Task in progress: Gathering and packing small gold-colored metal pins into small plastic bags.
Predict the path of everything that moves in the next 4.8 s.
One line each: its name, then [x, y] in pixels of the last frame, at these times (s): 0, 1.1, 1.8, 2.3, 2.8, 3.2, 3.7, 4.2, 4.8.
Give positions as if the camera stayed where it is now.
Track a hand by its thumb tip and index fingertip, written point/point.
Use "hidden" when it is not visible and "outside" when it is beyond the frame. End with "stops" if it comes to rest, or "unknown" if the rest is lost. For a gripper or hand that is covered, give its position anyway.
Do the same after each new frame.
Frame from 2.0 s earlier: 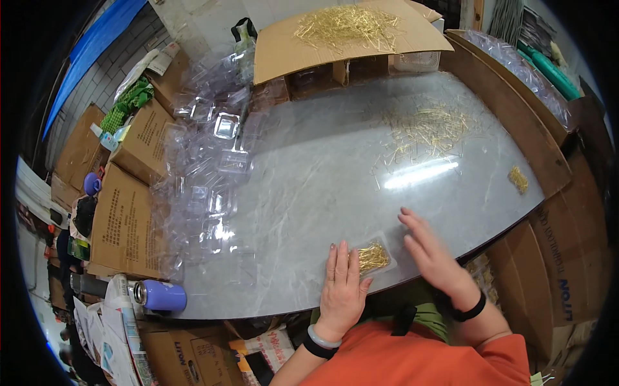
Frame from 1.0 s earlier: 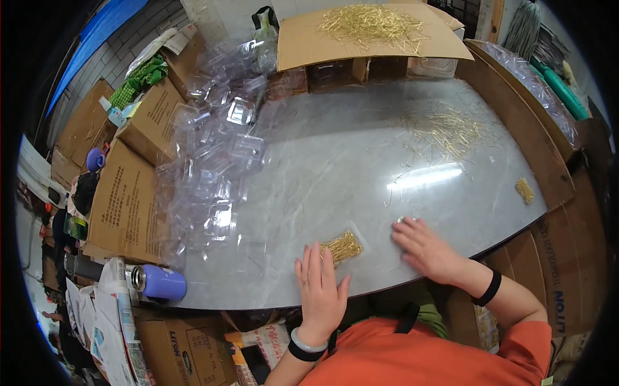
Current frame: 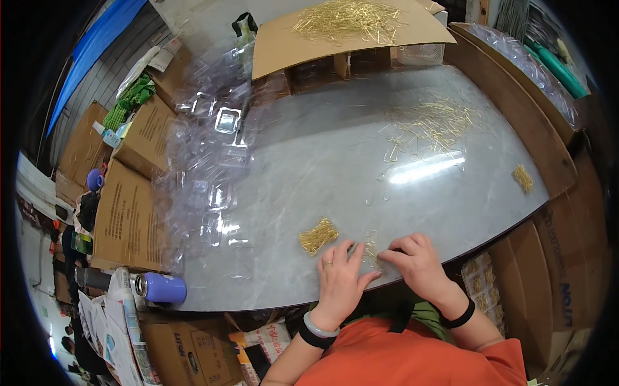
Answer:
small clear plastic box of gold pins: [318, 235] [318, 235] [318, 235] [318, 235] [318, 235] [307, 235] [341, 267] stops
small bunch of gold pins: [371, 247] [369, 256] [345, 270] [356, 272] [364, 287] [369, 266] [361, 255] [348, 260] hidden
left hand: [375, 275]/[360, 246] [357, 271]/[360, 247] [345, 282]/[337, 260] [347, 281]/[351, 269] [342, 298]/[357, 280] [326, 263]/[314, 239] [355, 297]/[346, 260] [355, 299]/[347, 262] [355, 304]/[340, 260]
right hand: [394, 264]/[387, 253] [379, 264]/[370, 243] [368, 271]/[361, 265] [370, 274]/[367, 269] [382, 294]/[374, 288] [387, 271]/[383, 266] [382, 261]/[374, 255] [365, 268]/[356, 257] [360, 278]/[350, 268]

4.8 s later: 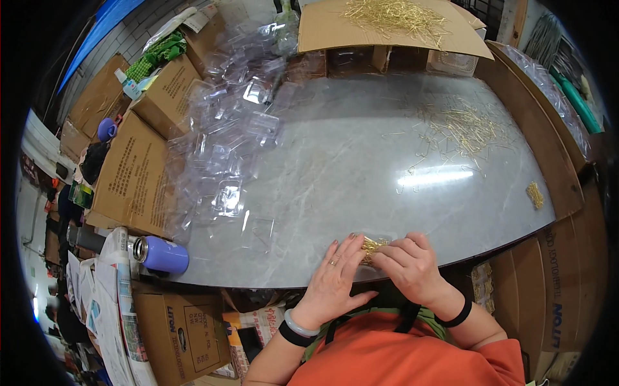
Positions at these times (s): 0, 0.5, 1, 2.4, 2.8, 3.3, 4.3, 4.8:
small clear plastic box of gold pins: [372, 251] [375, 249] [375, 243] [526, 198] stops
left hand: [372, 292]/[366, 245] [379, 288]/[372, 239] [379, 285]/[368, 237] [354, 278]/[342, 237] [361, 278]/[351, 240] stops
right hand: [383, 265]/[376, 253] [386, 262]/[394, 241] [378, 254]/[381, 230] [518, 207]/[530, 196] [542, 211]/[543, 195] [539, 209]/[539, 192] [530, 190]/[533, 180] [533, 189]/[540, 182]

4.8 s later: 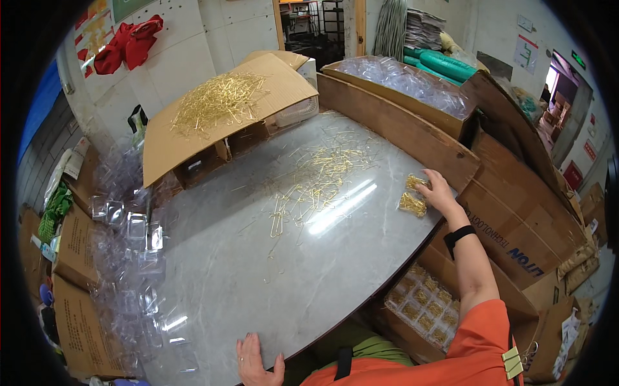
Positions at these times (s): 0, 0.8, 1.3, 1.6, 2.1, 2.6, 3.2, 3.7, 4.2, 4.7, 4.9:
small clear plastic box of gold pins: [417, 183] [408, 179] [287, 333] [292, 339] [301, 345] [303, 345] [296, 340] [308, 347] [309, 346] [305, 345] [301, 348]
left hand: [280, 356]/[255, 335] [288, 351]/[265, 327] [272, 328]/[269, 312] [280, 336]/[276, 321] [309, 344]/[295, 323] [281, 337]/[296, 322] [262, 337]/[289, 317] [307, 345]/[303, 323] [318, 348]/[305, 323] [319, 351]/[301, 324] [317, 349]/[297, 324]
right hand: [422, 183]/[426, 170] [423, 178]/[421, 171] [313, 338]/[311, 318] [307, 355]/[306, 321] [318, 363]/[297, 315] [314, 365]/[291, 324] [301, 349]/[288, 320] [309, 341]/[294, 314] [307, 319]/[303, 319] [311, 318]/[302, 310] [311, 351]/[292, 330]

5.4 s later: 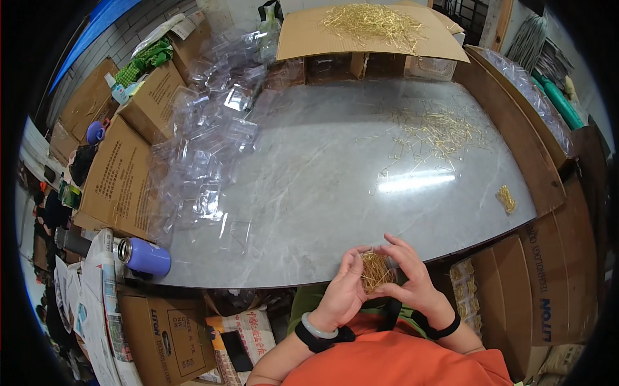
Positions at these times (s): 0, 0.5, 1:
left hand: [353, 255]/[368, 248] [343, 247]/[365, 244] [351, 248]/[370, 245]
right hand: [373, 292]/[379, 246] [377, 274]/[386, 247] [379, 264]/[380, 254]

